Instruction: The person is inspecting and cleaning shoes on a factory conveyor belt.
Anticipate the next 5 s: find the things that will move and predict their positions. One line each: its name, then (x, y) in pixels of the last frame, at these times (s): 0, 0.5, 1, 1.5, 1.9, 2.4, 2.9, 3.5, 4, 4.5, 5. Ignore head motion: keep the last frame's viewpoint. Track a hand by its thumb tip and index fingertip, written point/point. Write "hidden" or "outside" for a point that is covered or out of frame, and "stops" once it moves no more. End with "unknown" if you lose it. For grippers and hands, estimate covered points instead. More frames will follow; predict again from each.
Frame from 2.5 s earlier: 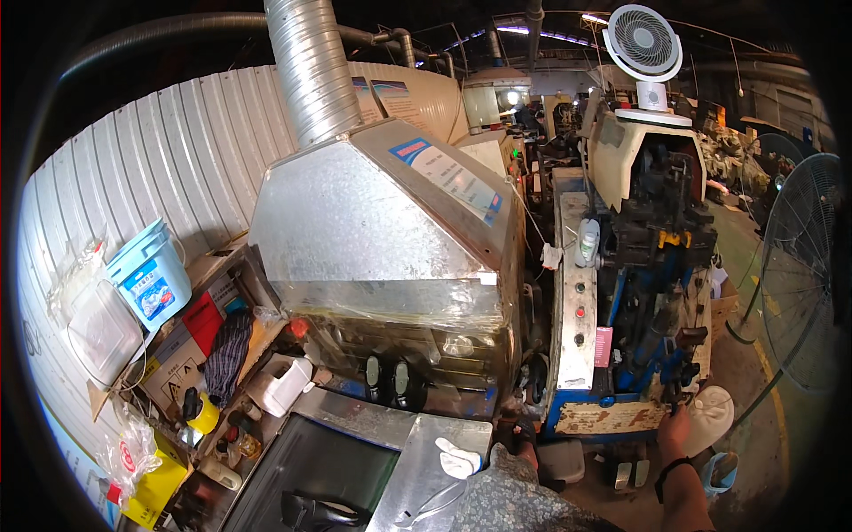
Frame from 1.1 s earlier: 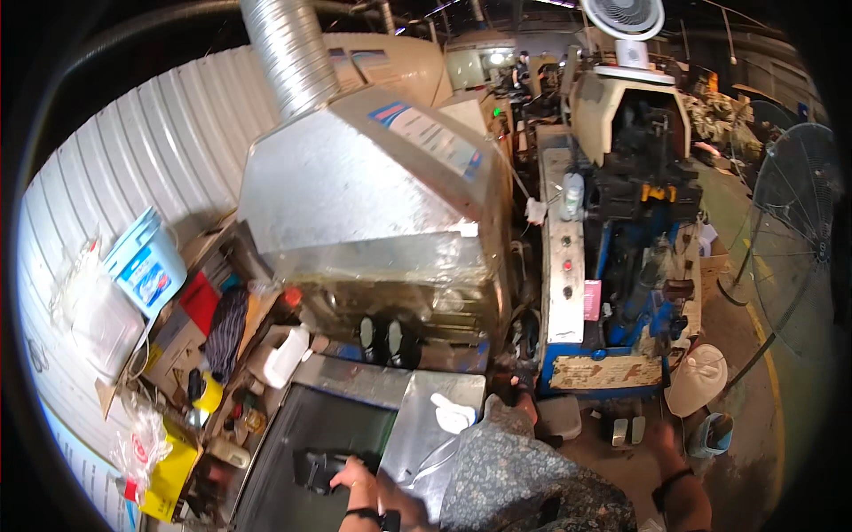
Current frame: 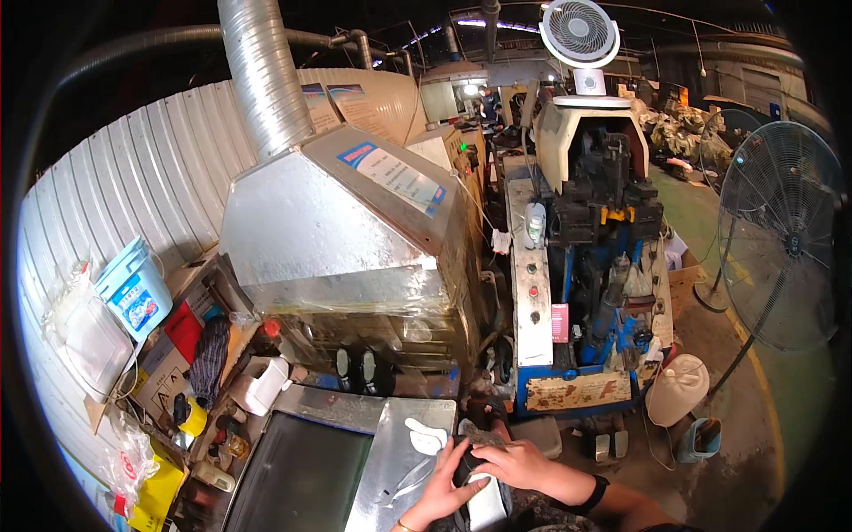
black leather shoe with white bottom: (482, 492) (483, 503) (475, 488) (477, 495) (463, 501) (467, 505) (468, 498) (463, 500) (504, 497) (473, 454) (398, 370)
left hand: (488, 482)/(465, 441) (490, 482)/(463, 450) (472, 458)/(450, 436) (474, 473)/(454, 452) (450, 479)/(436, 475) (435, 481)/(445, 474) (472, 462)/(475, 452) (465, 466)/(467, 454) (511, 483)/(517, 457) (408, 502)/(396, 491) (412, 504)/(401, 494)
right hand: (476, 470)/(475, 450) (475, 472)/(473, 448) (513, 458)/(503, 471) (495, 484)/(497, 468) (477, 496)/(489, 467) (487, 499)/(494, 471) (476, 453)/(464, 457) (478, 476)/(465, 454) (545, 449)/(524, 446) (547, 425)/(531, 422) (407, 396)/(409, 374)

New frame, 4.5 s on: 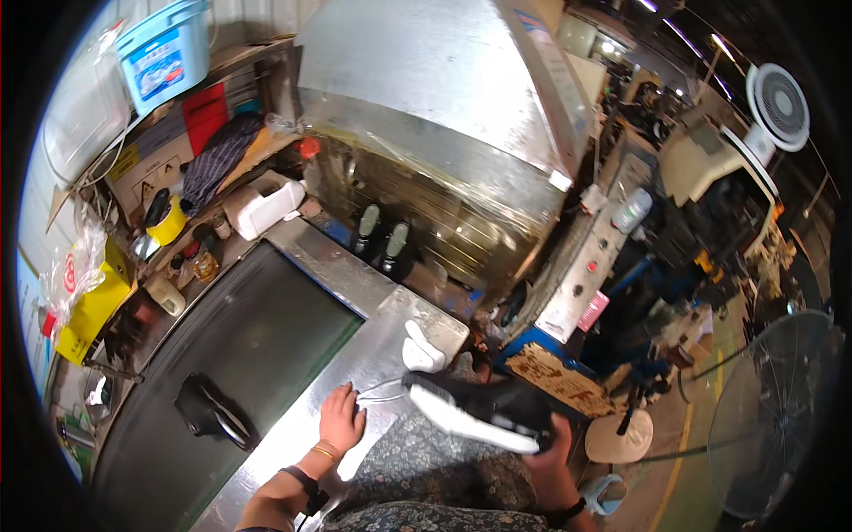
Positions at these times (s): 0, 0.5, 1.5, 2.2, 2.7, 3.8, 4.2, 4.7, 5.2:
black leather shoe with white bottom: (482, 412) (436, 268) (420, 257) stops
black leather shoe with white bottom: (213, 411) (213, 411) (401, 407) (451, 454) (455, 458) (446, 455) (428, 446) (435, 445) (443, 459)
left hand: (364, 412)/(357, 394) (367, 415)/(360, 399) (384, 472)/(365, 416) (453, 446)/(456, 383) (444, 394)/(457, 389) (465, 417)/(460, 389) (429, 413)/(418, 399) (408, 404)/(432, 397) (457, 421)/(466, 399)
right hand: (554, 415)/(538, 401) (417, 291)/(431, 268) (451, 376)/(459, 339) (455, 442)/(457, 408) (461, 442)/(461, 413) (459, 449)/(480, 422) (444, 451)/(469, 420) (444, 462)/(475, 423) (462, 419)/(454, 406)

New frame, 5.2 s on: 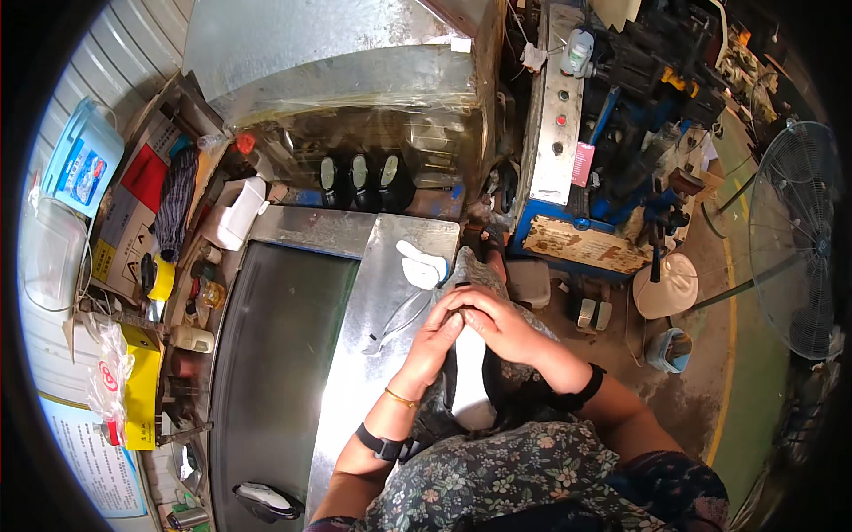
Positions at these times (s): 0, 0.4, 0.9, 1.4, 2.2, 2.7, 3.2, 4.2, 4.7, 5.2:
black leather shoe with white bottom: (470, 362) (470, 357) (470, 366) (475, 367) (556, 373) (504, 251) (406, 175) stops
black leather shoe with white bottom: (268, 501) (268, 501) (268, 501) (268, 501) (268, 501) (268, 501) (268, 501) (264, 480) (312, 385) (485, 375)
left hand: (462, 317)/(466, 292) (463, 311)/(464, 290) (465, 313)/(468, 293) (476, 315)/(478, 293) (492, 431)/(513, 405) (378, 250)/(341, 227) (374, 187)/(340, 183) (280, 472)/(270, 491) (327, 435)/(324, 420) (494, 385)/(452, 323)
right hand: (465, 313)/(453, 303) (472, 318)/(461, 293) (486, 392)/(496, 324) (492, 373)/(492, 321) (584, 339)/(563, 335) (561, 253)/(543, 245) (406, 205)/(426, 178) (474, 357)/(464, 340) (440, 353)/(431, 323) (479, 383)/(462, 350)

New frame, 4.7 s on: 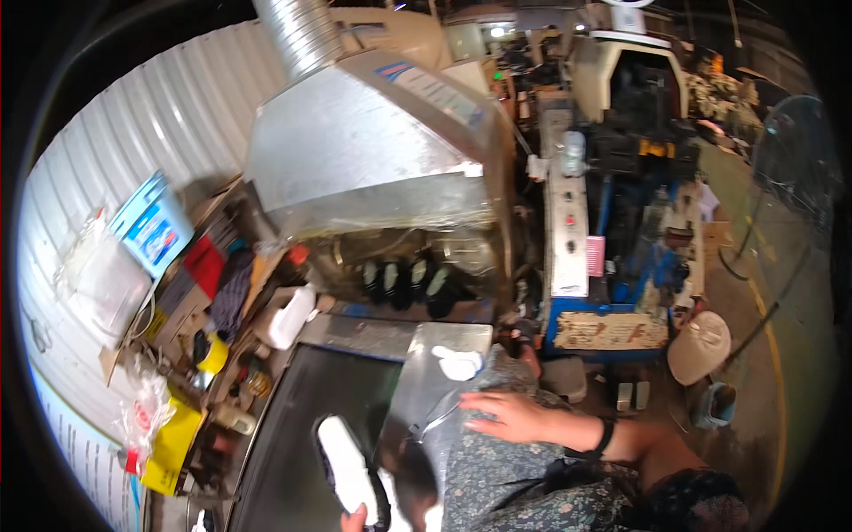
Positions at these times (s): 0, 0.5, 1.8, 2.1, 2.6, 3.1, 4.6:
black leather shoe with white bottom: (350, 472) (520, 453) (520, 444) (525, 448) (498, 455) (513, 455) (405, 454)
left hand: (362, 509)/(360, 498) (522, 450)/(482, 400) (504, 417)/(484, 392) (493, 423)/(490, 393) (480, 456)/(461, 436) (492, 400)/(499, 392) (352, 448)/(351, 442)
right hand: (473, 428)/(465, 404) (507, 447)/(490, 418) (523, 418)/(520, 407) (539, 440)/(534, 408) (513, 452)/(521, 412) (532, 405)/(520, 391) (487, 426)/(480, 423)

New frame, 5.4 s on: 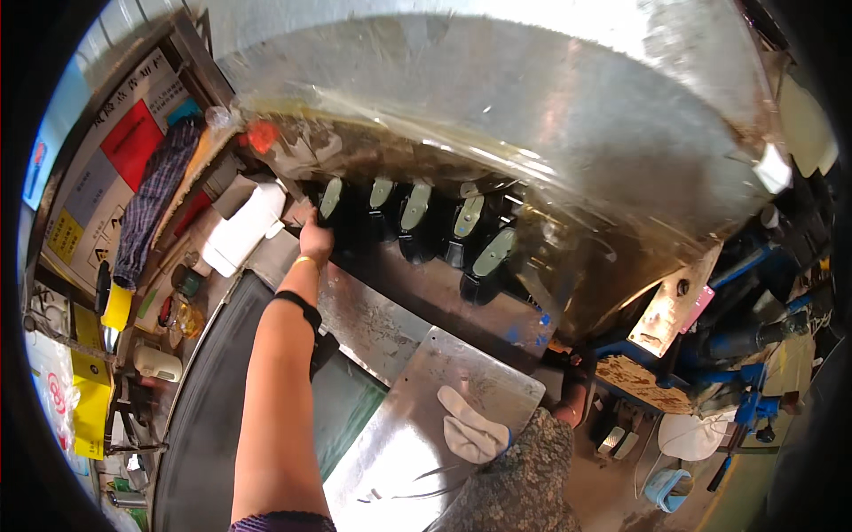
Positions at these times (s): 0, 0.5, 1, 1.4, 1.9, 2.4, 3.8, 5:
black leather shoe with white bottom: (334, 210) (356, 201) stops
left hand: (330, 227)/(314, 203) (381, 437)/(384, 421) (398, 526)/(399, 514) (393, 524)/(395, 511) (392, 514)/(392, 501) (393, 528)/(395, 519) outside/(185, 529) outside

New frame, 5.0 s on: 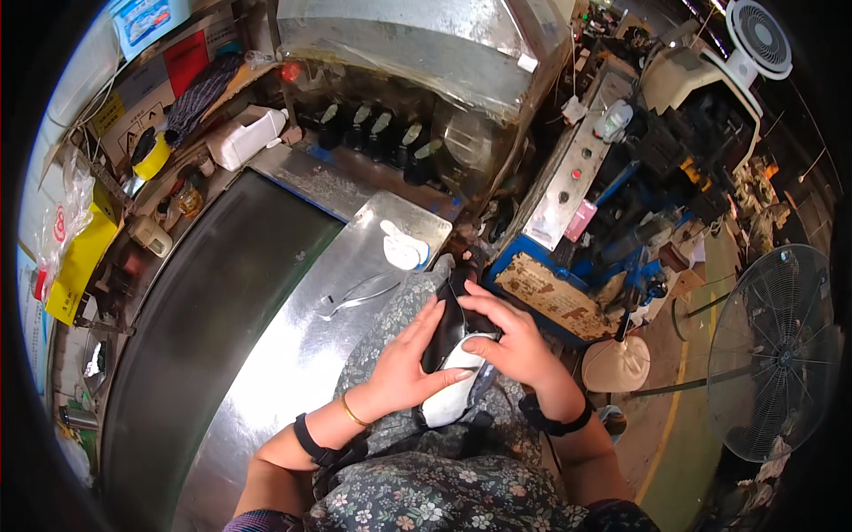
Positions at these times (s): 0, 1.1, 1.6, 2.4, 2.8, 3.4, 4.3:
black leather shoe with white bottom: (454, 356) (421, 295) (410, 305) (462, 351) (461, 330) (444, 322) (429, 316)
metal lasting pliers: (355, 298) (341, 305) (439, 193) (490, 366) (480, 367) (497, 350) (516, 351)
left hand: (467, 374)/(441, 299) (388, 336)/(384, 324) (382, 314)/(379, 311) (443, 321)/(437, 316) (463, 338)/(457, 300) (466, 334)/(465, 296) (487, 338)/(486, 297)
right hand: (464, 346)/(465, 301) (369, 308)/(367, 301) (452, 224)/(444, 231) (518, 384)/(506, 409) (469, 396)/(472, 392) (497, 393)/(497, 403) (513, 385)/(507, 397)

